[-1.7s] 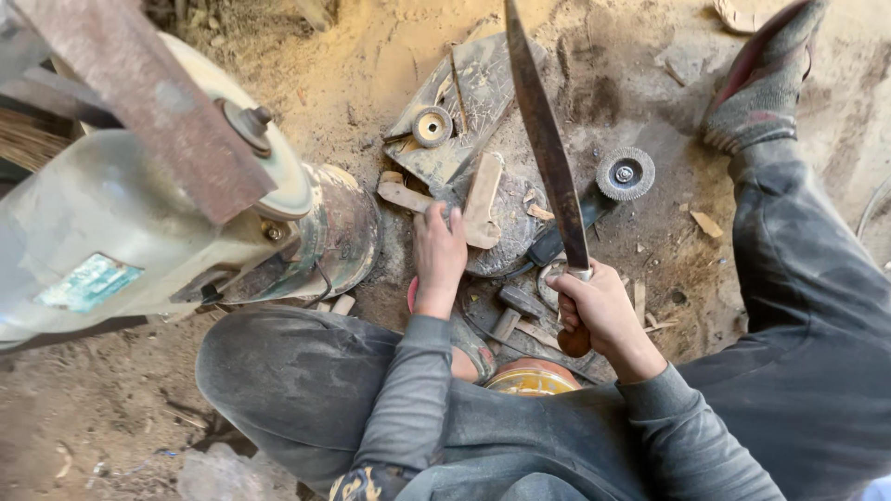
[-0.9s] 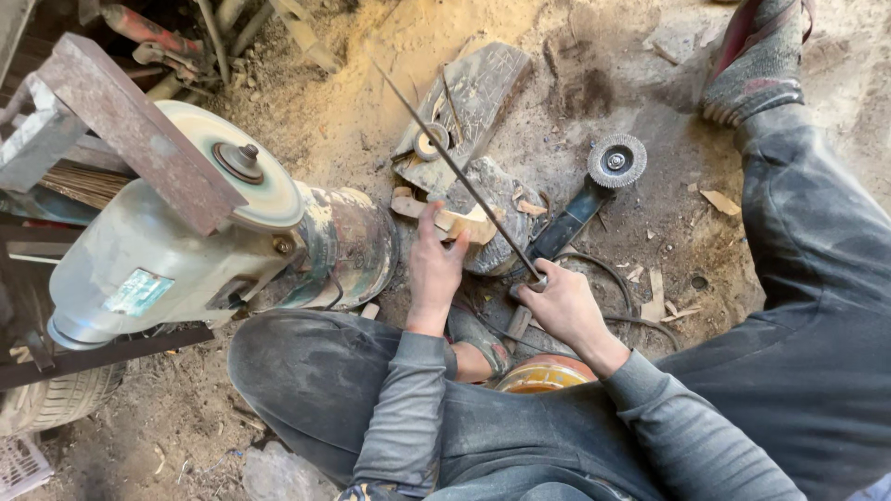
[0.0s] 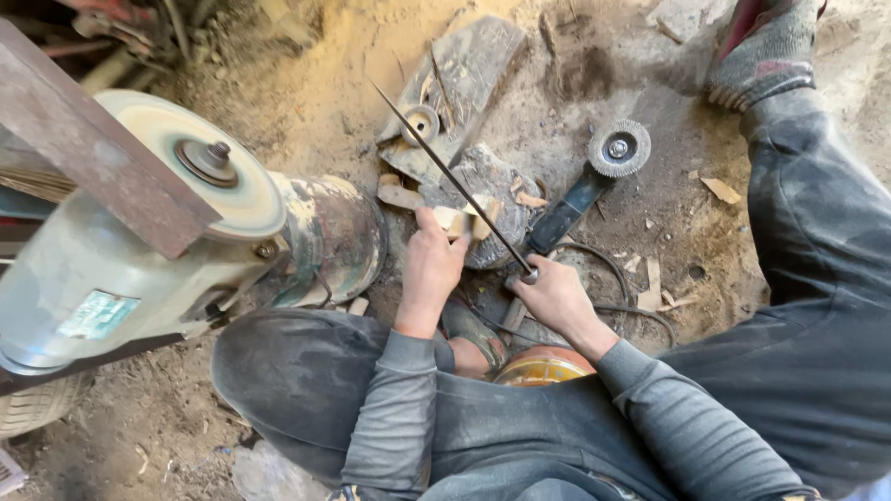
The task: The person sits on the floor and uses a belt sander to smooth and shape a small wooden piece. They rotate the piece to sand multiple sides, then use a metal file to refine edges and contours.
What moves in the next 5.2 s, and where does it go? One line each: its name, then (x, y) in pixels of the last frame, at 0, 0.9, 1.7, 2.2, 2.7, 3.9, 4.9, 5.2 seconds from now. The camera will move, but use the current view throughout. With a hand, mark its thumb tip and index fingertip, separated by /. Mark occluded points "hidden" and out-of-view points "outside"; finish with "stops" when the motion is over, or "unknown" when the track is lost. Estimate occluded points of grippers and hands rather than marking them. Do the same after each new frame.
long machete with wooden handle: (455, 182) (438, 187) (400, 157) (385, 150) (351, 153) (461, 187) (472, 134) (457, 150)
pale curved wooden piece: (468, 220) (466, 221) (472, 216) (471, 208) (464, 208) (465, 209) (441, 181) (469, 199)
left hand: (469, 232)/(431, 216) (462, 236)/(429, 218) (469, 235)/(434, 220) (465, 228)/(431, 213) (468, 233)/(456, 224) (462, 226)/(424, 211) (458, 190)/(404, 172) (448, 201)/(455, 190)
right hand: (510, 278)/(521, 262) (505, 281)/(516, 274) (509, 281)/(520, 283) (507, 276)/(519, 279) (502, 281)/(516, 279) (515, 265)/(520, 253) stops

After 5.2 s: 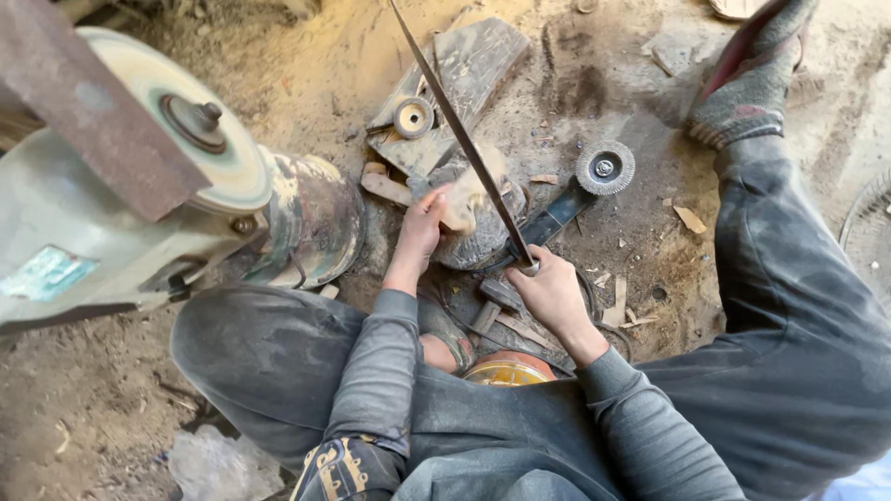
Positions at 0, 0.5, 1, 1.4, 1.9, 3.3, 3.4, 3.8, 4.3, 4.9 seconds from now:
long machete with wooden handle: (465, 143) (460, 166) (452, 179) (448, 161) (466, 172) (555, 125) (540, 123) (466, 154) (463, 165) (457, 165)
pale curved wooden piece: (466, 195) (499, 210) (488, 192) (485, 194) (492, 190) (493, 201) (484, 207) (497, 184) stops
left hand: (445, 194)/(453, 184) (485, 240)/(454, 187) (467, 214)/(450, 197) (461, 205)/(448, 194) (470, 210)/(446, 188) (471, 199)/(478, 191) (453, 194)/(467, 206) (483, 217)/(461, 194) (491, 222)/(462, 196) (488, 214)/(470, 202)
right hand: (510, 269)/(515, 251) (511, 272)/(514, 258) (516, 271)/(525, 267) (508, 268)/(525, 277) (513, 271)/(519, 268) (550, 248)/(551, 242) (545, 252)/(545, 246) (517, 266)/(528, 253) (514, 258)/(526, 248) (512, 248)/(526, 254)

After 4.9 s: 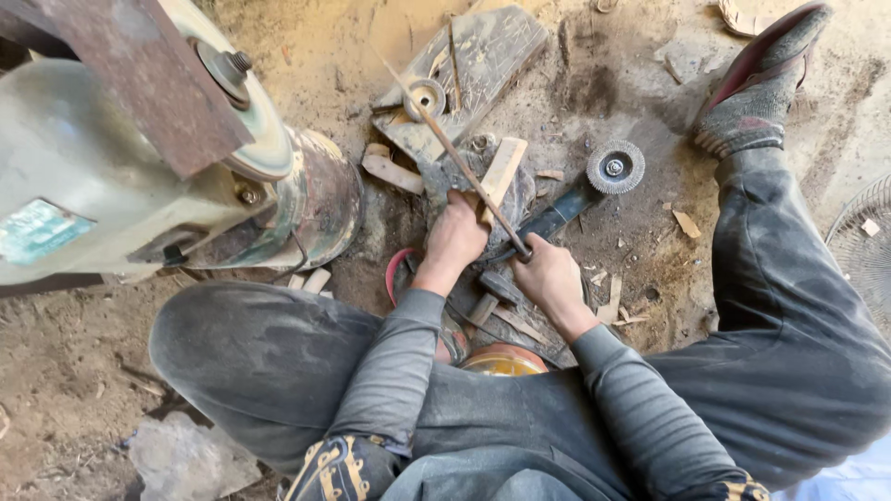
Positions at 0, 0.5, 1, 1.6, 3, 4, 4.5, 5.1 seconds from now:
long machete with wooden handle: (458, 160) (454, 164) (455, 165) (456, 165) (553, 108) (432, 169) (393, 132) (393, 147)
pale curved wooden piece: (498, 178) (500, 179) (499, 175) (499, 176) (453, 188) (449, 201) (441, 203) (449, 205)
left hand: (484, 212)/(465, 200) (488, 217)/(459, 198) (490, 213)/(460, 201) (486, 217)/(459, 202) (473, 165)/(449, 129) (442, 223)/(407, 203) (438, 222)/(402, 204) (442, 230)/(410, 211)
right hand: (510, 247)/(523, 254) (510, 250)/(514, 242) (512, 248)/(524, 249) (512, 250)/(527, 250) (547, 241)/(553, 246) (500, 285)/(503, 269) (484, 277)/(497, 278) (488, 278)/(495, 275)

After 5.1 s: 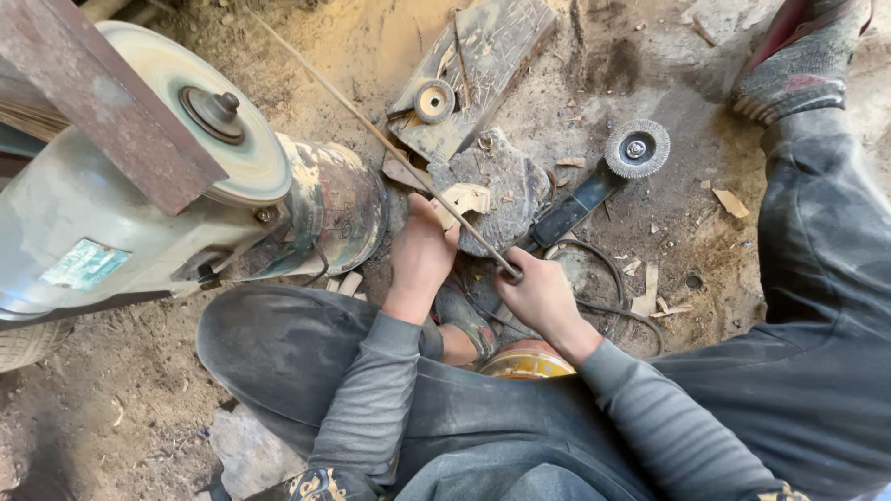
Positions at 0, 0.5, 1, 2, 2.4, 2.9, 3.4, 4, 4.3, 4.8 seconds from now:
long machete with wooden handle: (395, 153) (375, 143) (375, 136) (448, 167) (440, 174) (453, 181) (454, 181) (503, 123) (473, 171) (472, 173)
pale curved wooden piece: (458, 203) (462, 197) (456, 204) (455, 206) (453, 205) (459, 208) (466, 209) (470, 195) (490, 206) (497, 211)
left hand: (454, 227)/(420, 212) (455, 222)/(421, 205) (455, 225)/(416, 212) (456, 226)/(418, 214) (455, 222)/(419, 214) (458, 218)/(426, 212) (463, 213)/(435, 202) (457, 218)/(444, 215) (487, 247)/(469, 247) (499, 254)/(493, 268)
right hand: (497, 272)/(505, 269) (498, 275)/(510, 276) (494, 277)/(507, 276) (497, 276)/(499, 269) (496, 264)/(507, 257) (497, 275)/(510, 270) (508, 274)/(525, 267) (525, 258)/(534, 262) (520, 268)/(528, 269) (523, 273)/(533, 269)

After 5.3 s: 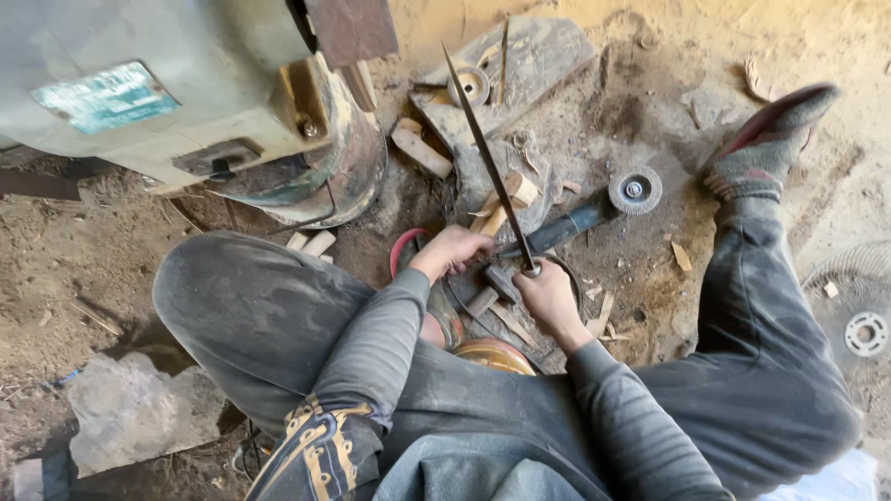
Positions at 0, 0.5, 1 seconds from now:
long machete with wooden handle: (490, 166) (532, 142) (507, 148)

